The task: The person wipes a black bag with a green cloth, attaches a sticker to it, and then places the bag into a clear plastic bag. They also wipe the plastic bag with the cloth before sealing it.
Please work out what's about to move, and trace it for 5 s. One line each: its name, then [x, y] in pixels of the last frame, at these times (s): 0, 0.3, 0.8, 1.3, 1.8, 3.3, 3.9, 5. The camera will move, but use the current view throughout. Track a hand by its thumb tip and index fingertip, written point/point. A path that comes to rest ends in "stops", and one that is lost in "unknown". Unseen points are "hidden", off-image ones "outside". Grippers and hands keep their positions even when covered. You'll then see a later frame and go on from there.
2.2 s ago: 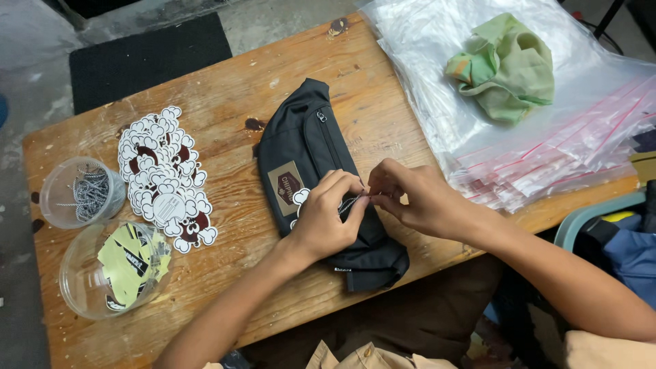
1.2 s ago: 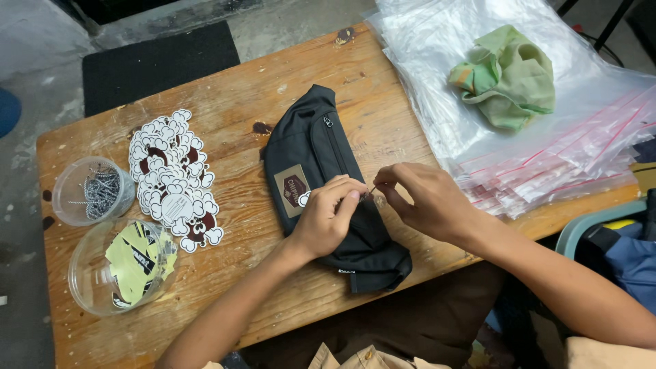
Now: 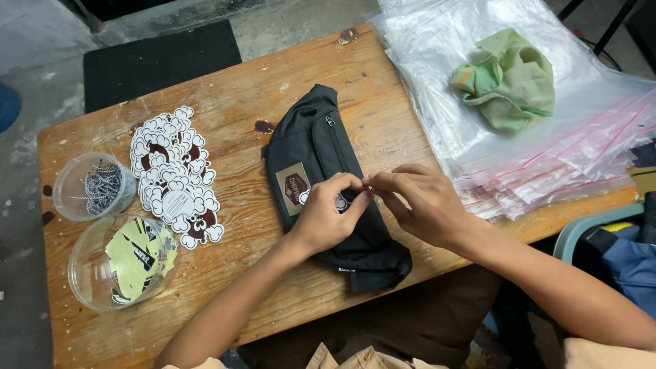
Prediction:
right hand: [376, 186]/[371, 183] [364, 206]/[374, 198] [376, 252]/[378, 247] [396, 221]/[394, 208] [380, 218]/[375, 218] [382, 190]/[378, 194] stops

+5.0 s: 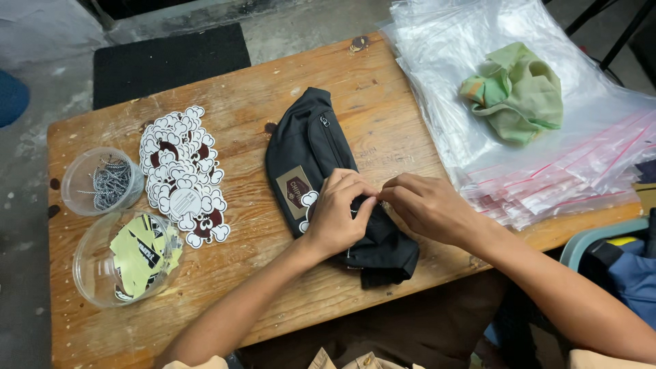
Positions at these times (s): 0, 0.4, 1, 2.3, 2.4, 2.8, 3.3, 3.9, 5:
left hand: [375, 198]/[377, 198] [378, 204]/[378, 202] [377, 200]/[373, 204] [339, 220]/[358, 224] [340, 220]/[360, 223] [328, 177]/[368, 170] [329, 176]/[367, 170] [339, 189]/[356, 171] [342, 210]/[368, 198]
right hand: [389, 194]/[386, 200] [388, 197]/[382, 198] [386, 208]/[386, 207] [407, 183]/[400, 185] [405, 184]/[398, 185] [352, 221]/[350, 209] [343, 218]/[343, 217] [350, 224]/[351, 212] [364, 205]/[367, 204]

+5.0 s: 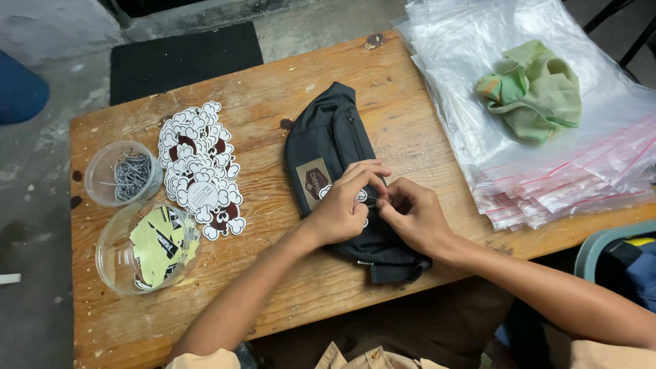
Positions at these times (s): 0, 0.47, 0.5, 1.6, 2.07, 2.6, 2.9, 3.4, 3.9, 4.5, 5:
left hand: [356, 206]/[383, 195] [378, 203]/[374, 202] [378, 203]/[373, 204] [381, 193]/[383, 196] [381, 193]/[383, 188] [381, 196]/[367, 183] [381, 195]/[370, 182] [378, 200]/[380, 185] [381, 200]/[372, 184] [377, 189]/[389, 190] [377, 191]/[382, 191]
right hand: [378, 202]/[380, 201] [384, 200]/[384, 199] [385, 200]/[385, 199] [398, 179]/[401, 161] [388, 185]/[392, 166] [379, 193]/[381, 174] [381, 200]/[379, 184] [384, 199]/[381, 200] [387, 196]/[383, 183] [388, 198]/[384, 196] [390, 193]/[386, 192]

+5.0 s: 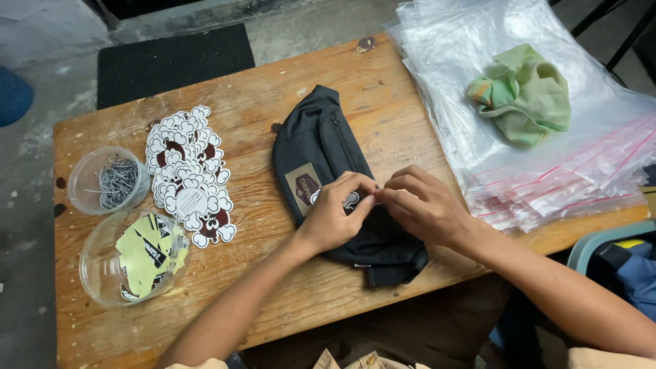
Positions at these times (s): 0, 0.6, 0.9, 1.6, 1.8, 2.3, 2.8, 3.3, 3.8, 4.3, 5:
left hand: [372, 196]/[377, 196] [372, 197]/[366, 207] [371, 198]/[364, 207] [373, 198]/[370, 201] [369, 200]/[364, 205] [376, 195]/[372, 200] [376, 199]/[378, 199] [375, 200]/[374, 200] [374, 196]/[373, 199] [374, 197]/[370, 199] [374, 202]/[372, 207]
right hand: [386, 198]/[381, 197] [387, 196]/[394, 196] [386, 196]/[394, 197] [382, 204]/[386, 205] [386, 199]/[391, 199] [384, 201]/[385, 205] [386, 197]/[386, 207] [387, 189]/[387, 205] [381, 195]/[385, 197] [376, 196]/[382, 196] [381, 205]/[384, 201]

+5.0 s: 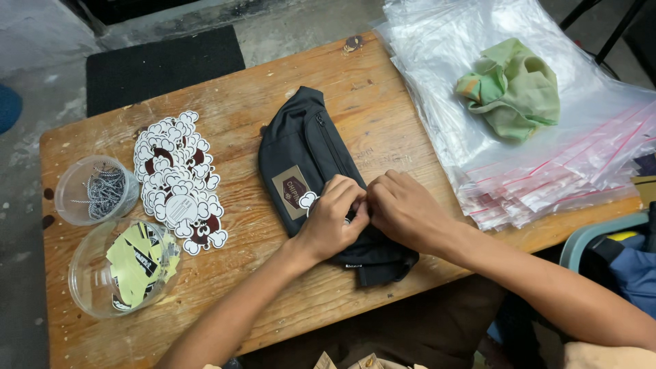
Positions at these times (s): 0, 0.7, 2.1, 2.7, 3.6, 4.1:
black waist bag: [329, 189] [329, 189] [329, 189] [327, 195] [380, 214] outside
skull-and-crossbones tag with cord: [322, 209] [322, 208] [317, 207] [316, 215] [341, 222] outside
left hand: [364, 202]/[362, 208] [365, 200]/[363, 206] [348, 192]/[353, 197] [336, 289]/[340, 292] [299, 268]/[306, 258] outside/[655, 284]
right hand: [372, 205]/[375, 201] [371, 207]/[377, 203] [373, 180]/[376, 180] [304, 141]/[281, 104] [464, 192]/[480, 179] outside

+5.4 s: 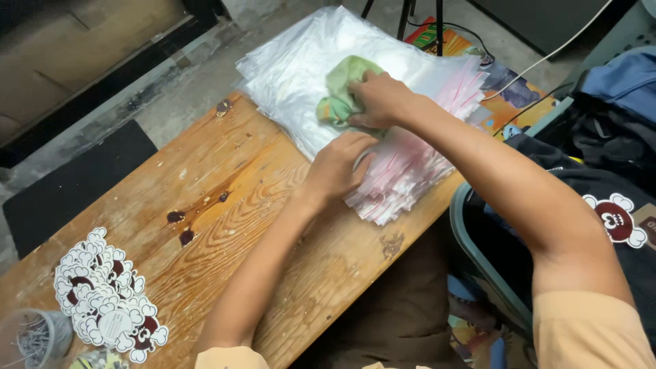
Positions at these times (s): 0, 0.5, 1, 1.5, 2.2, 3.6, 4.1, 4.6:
green cloth: [348, 92] [404, 67] [342, 126] [203, 261] [218, 364] [209, 265] [224, 162] [246, 239]
clear zip plastic bag: [343, 103] [349, 104] [286, 172] [207, 255] [158, 280] stops
left hand: [370, 157]/[377, 144] [378, 142]/[374, 146] [289, 214]/[286, 226] [195, 298]/[194, 287] [210, 287]/[166, 256] [260, 326]/[185, 272] [259, 323]/[170, 282] [253, 338]/[195, 276]
right hand: [353, 121]/[348, 91] [403, 65]/[407, 48] [350, 126]/[329, 92] [223, 261]/[208, 242] [233, 363]/[235, 354] [210, 278]/[196, 272] [211, 146]/[209, 138] [257, 252]/[230, 239]

